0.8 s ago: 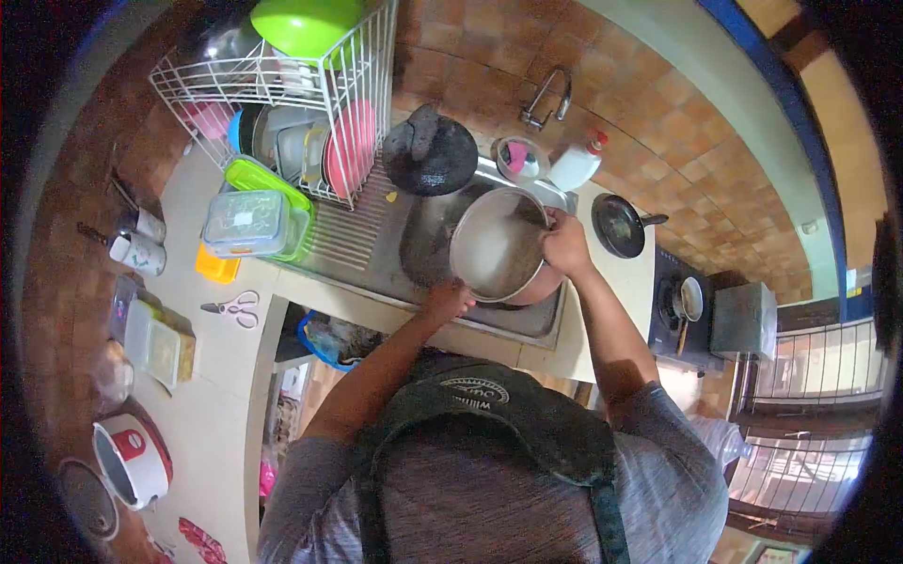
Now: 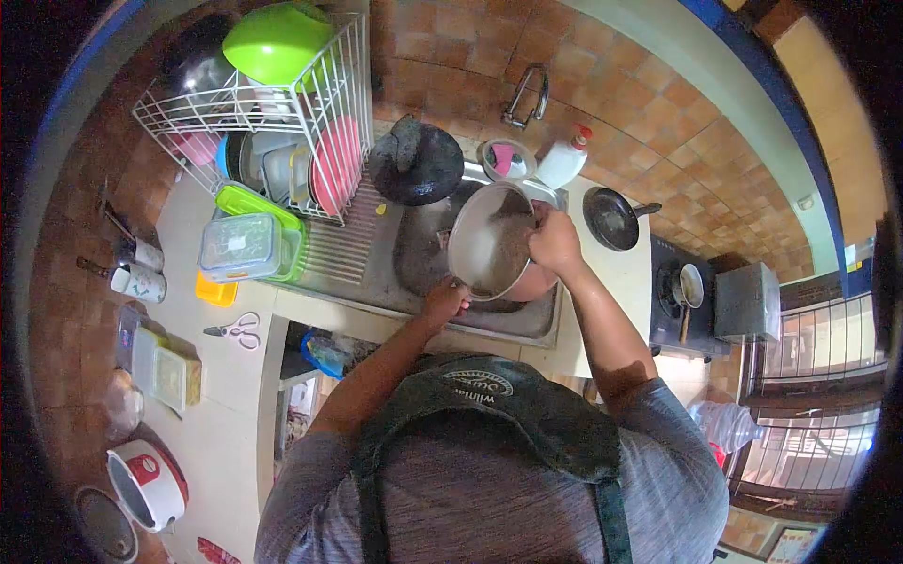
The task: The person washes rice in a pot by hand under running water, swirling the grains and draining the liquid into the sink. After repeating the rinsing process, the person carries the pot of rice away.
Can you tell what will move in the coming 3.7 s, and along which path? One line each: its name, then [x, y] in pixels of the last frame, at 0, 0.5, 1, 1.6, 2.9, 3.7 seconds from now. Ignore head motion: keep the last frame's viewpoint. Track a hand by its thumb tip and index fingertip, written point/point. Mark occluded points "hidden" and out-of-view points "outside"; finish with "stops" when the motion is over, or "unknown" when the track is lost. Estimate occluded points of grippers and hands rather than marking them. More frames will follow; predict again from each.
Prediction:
metal pot of rice: [501, 243] [502, 242] [500, 242] [500, 237] [504, 234] [558, 284]
left hand: [464, 290]/[466, 292] [468, 291]/[469, 289] [466, 291]/[466, 288] [469, 284]/[469, 276] [471, 274]/[467, 254] [510, 286]/[503, 277]
right hand: [528, 230]/[531, 207] [531, 231]/[531, 209] [528, 230]/[529, 206] [529, 234]/[532, 199] [536, 247]/[543, 208] [599, 310]/[604, 286]

